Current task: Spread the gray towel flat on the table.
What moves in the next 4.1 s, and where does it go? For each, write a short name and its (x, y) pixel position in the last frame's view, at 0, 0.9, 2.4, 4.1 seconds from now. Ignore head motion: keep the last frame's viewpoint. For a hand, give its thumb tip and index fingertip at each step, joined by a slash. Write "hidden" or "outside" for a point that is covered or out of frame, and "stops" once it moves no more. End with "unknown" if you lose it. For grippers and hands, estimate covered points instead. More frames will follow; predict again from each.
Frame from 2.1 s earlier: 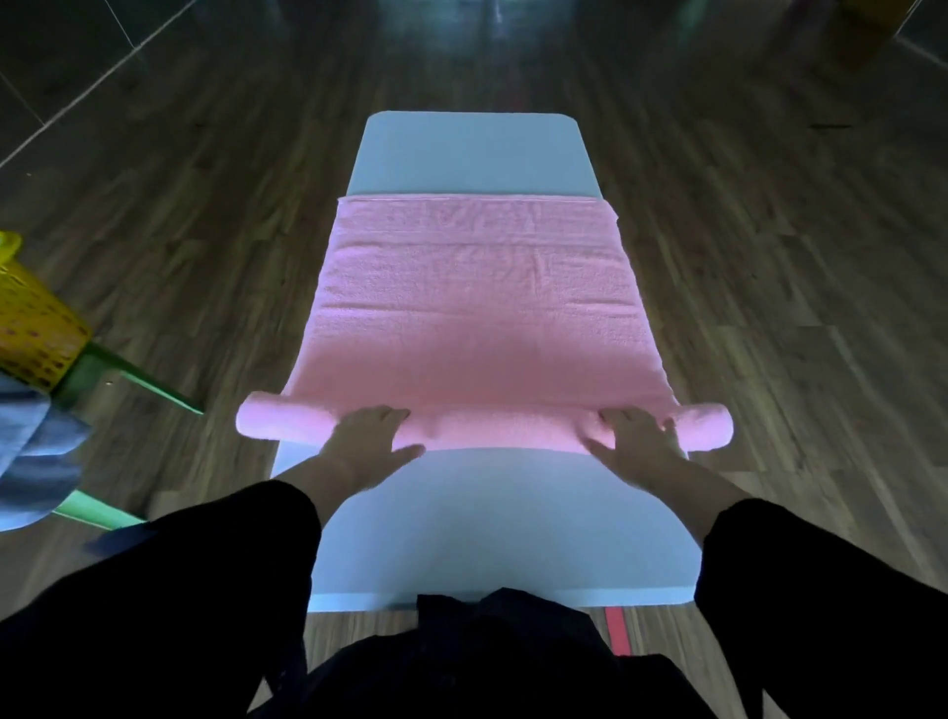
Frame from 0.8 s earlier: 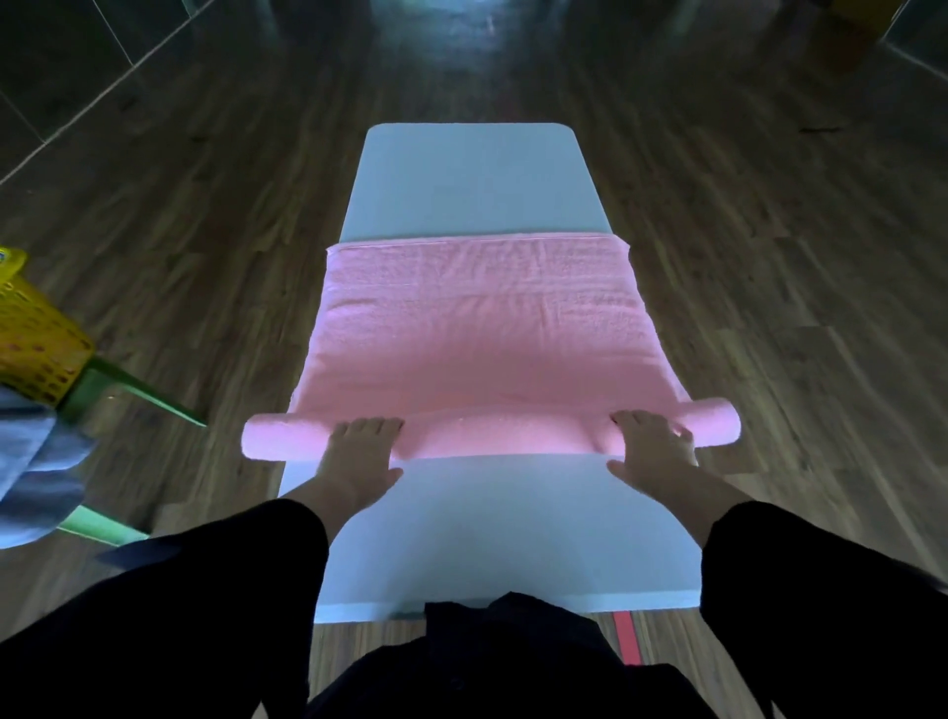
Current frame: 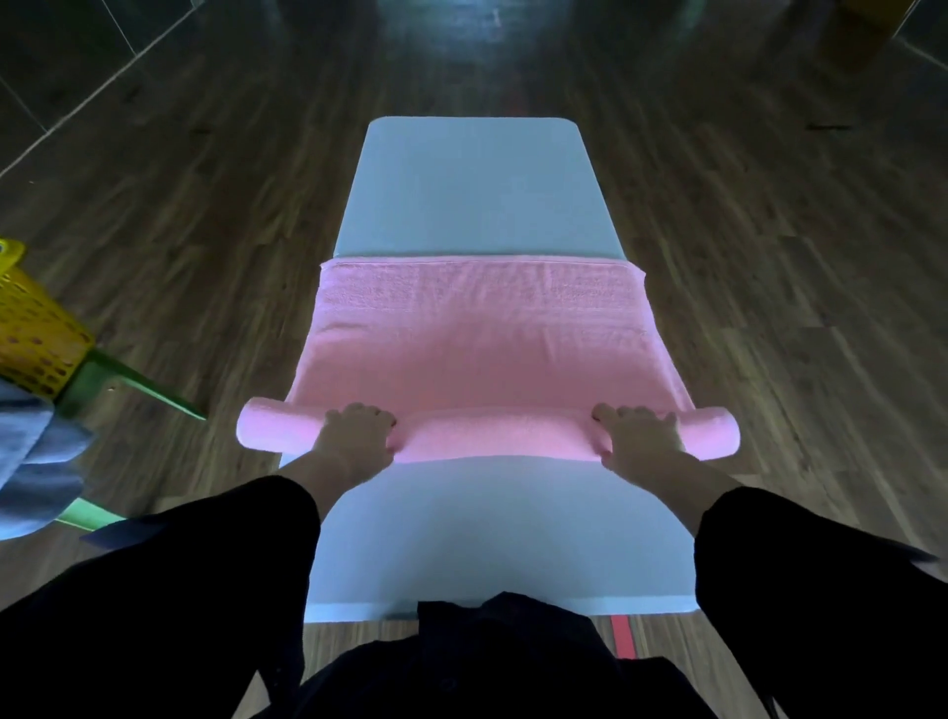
pink towel: (486, 366) (486, 392) (488, 405) (492, 441)
left hand: (396, 442)/(393, 415) (396, 414)/(397, 385) (412, 419)/(402, 389) (371, 429)/(388, 397)
right hand: (603, 451)/(599, 416) (607, 413)/(607, 389) (590, 442)/(598, 397) (597, 443)/(582, 419)

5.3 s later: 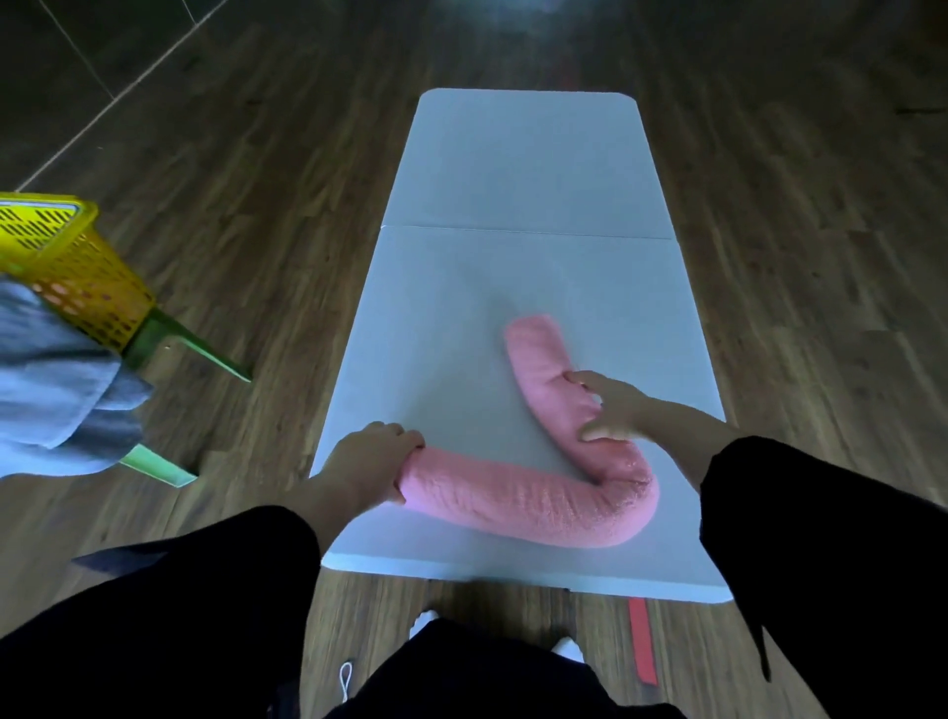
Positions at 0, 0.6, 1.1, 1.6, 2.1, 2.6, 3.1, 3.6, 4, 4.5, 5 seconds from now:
pink towel: (570, 489) (500, 494) (498, 460) (492, 472) (432, 466) (68, 514) outside outside outside outside (32, 270)
left hand: (406, 492)/(421, 444) (398, 514)/(432, 402) (440, 495)/(413, 433) (437, 543)/(435, 417) (373, 502)/(365, 443) outside outside outside outside outside (9, 289)/(33, 260)
right hand: (577, 442)/(570, 381) (519, 485)/(471, 430) (568, 505)/(537, 403) (586, 504)/(524, 399) (513, 481)/(456, 400) (194, 508)/(129, 429) outside outside outside outside/(9, 220) (68, 296)/(81, 257)

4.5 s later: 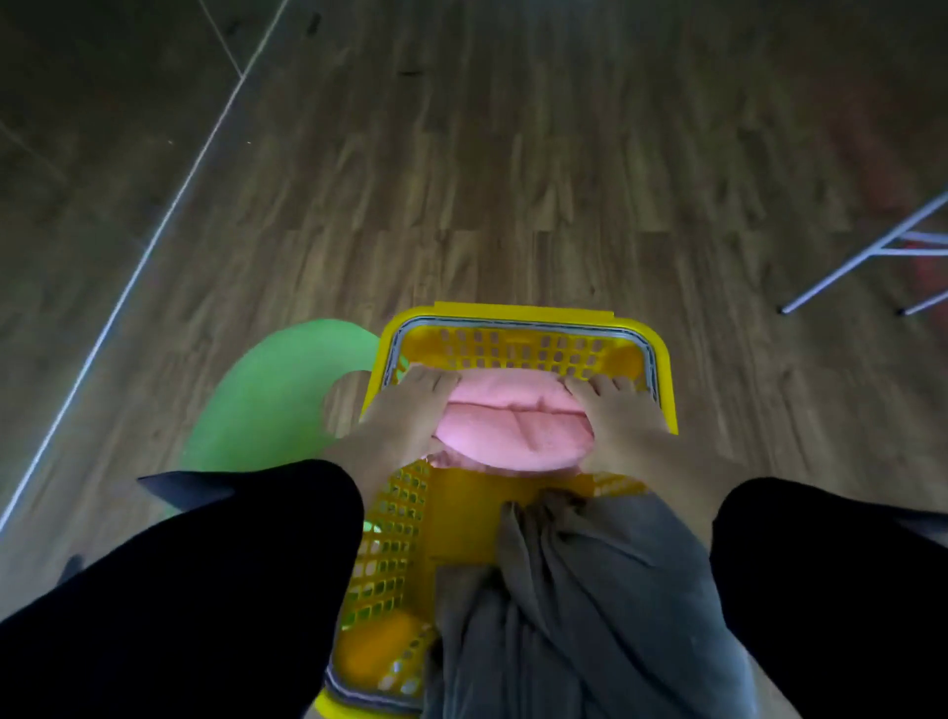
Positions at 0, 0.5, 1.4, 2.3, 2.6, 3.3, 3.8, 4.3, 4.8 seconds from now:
pink towel: (511, 418) (506, 417) (517, 427) (594, 563) (594, 563) hidden hidden hidden hidden
gray towel: (615, 608) (615, 608) (615, 608) (639, 600) (625, 585) (722, 569) outside outside outside
left hand: (441, 444)/(453, 371) (448, 435)/(465, 386) (480, 452)/(469, 380) outside/(671, 703) outside/(647, 712) outside outside outside outside
right hand: (576, 468)/(565, 374) (558, 453)/(550, 385) (568, 448)/(568, 397) outside/(750, 642) (725, 704)/outside outside unknown

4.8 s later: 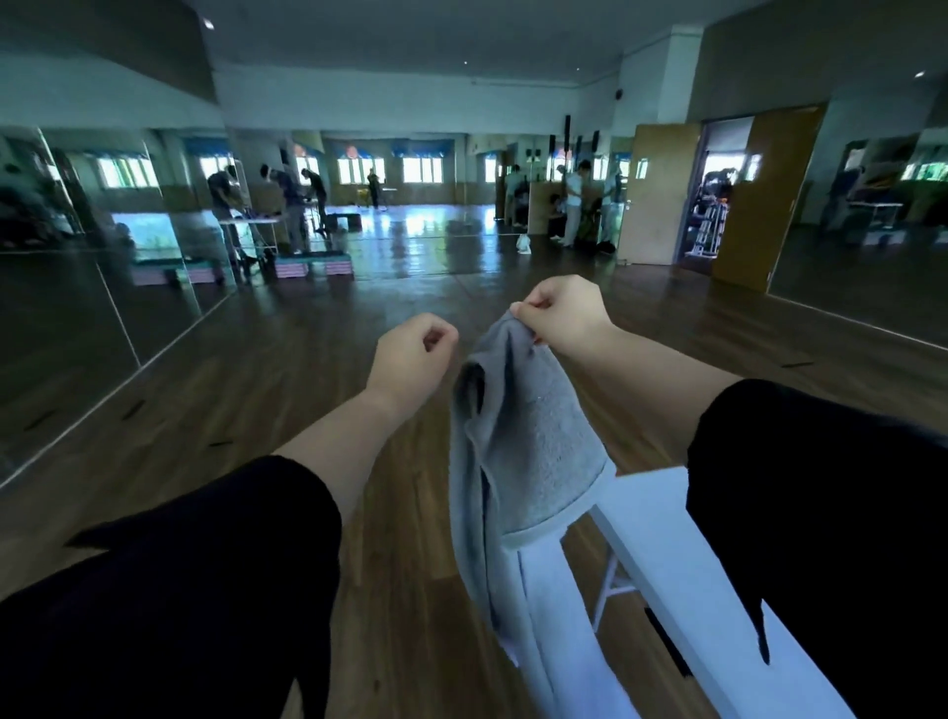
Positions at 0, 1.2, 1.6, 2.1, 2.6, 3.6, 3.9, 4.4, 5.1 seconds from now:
gray towel: (526, 504) (416, 309) (422, 300) (438, 302) (438, 303) (458, 276) (510, 284) (586, 267) (671, 265)
left hand: (452, 333)/(456, 342) (412, 216)/(406, 230) (409, 209)/(404, 220) (435, 239)/(434, 234) (441, 221)/(439, 231) (440, 178)/(439, 183) (475, 183)/(474, 189) (565, 170)/(562, 177) (658, 168)/(654, 171)
right hand: (517, 305)/(526, 325) (431, 257)/(433, 260) (433, 245)/(433, 248) (447, 224)/(446, 230) (452, 231)/(450, 231) (491, 231)/(500, 235) (565, 234)/(570, 243) (674, 216)/(669, 218) (810, 186)/(810, 183)

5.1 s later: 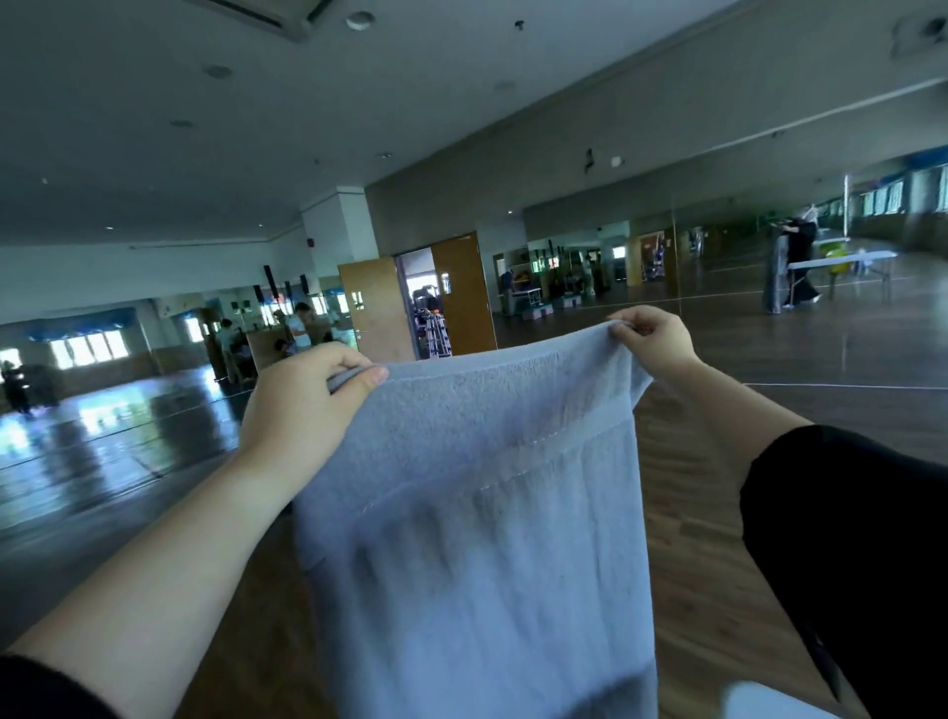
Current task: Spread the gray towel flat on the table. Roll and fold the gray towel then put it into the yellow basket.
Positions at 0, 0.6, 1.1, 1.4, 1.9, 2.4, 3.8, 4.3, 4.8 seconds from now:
gray towel: (486, 534) outside hidden hidden hidden hidden hidden hidden hidden
left hand: (382, 365)/(376, 373) (866, 471)/(810, 489) unknown
right hand: (617, 327)/(610, 321) outside/(928, 356) outside outside unknown

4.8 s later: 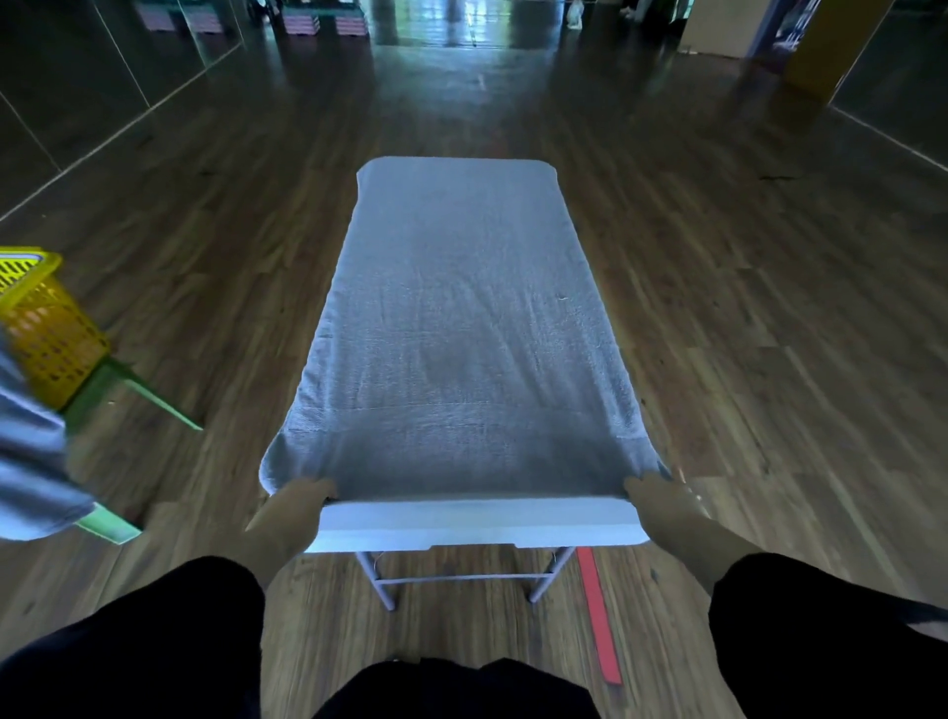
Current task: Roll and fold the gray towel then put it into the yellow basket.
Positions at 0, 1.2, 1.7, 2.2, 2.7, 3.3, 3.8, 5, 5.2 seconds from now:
gray towel: (459, 334) (449, 345) (459, 334) (461, 331) (470, 331) (490, 331) (484, 331) (442, 326) (445, 326)
left hand: (313, 498)/(328, 495) (276, 532)/(286, 516) (335, 517)/(344, 510) (361, 510)/(379, 491) (450, 512)/(464, 498) (453, 520)/(466, 494) (425, 533)/(437, 497) (319, 524)/(332, 501) (311, 515)/(332, 496)
right hand: (651, 500)/(636, 492) (517, 535)/(516, 504) (543, 544)/(532, 509) (530, 499)/(535, 494) (616, 524)/(612, 511) (680, 503)/(671, 504) (539, 542)/(508, 499) (514, 536)/(508, 495) (533, 515)/(525, 495)

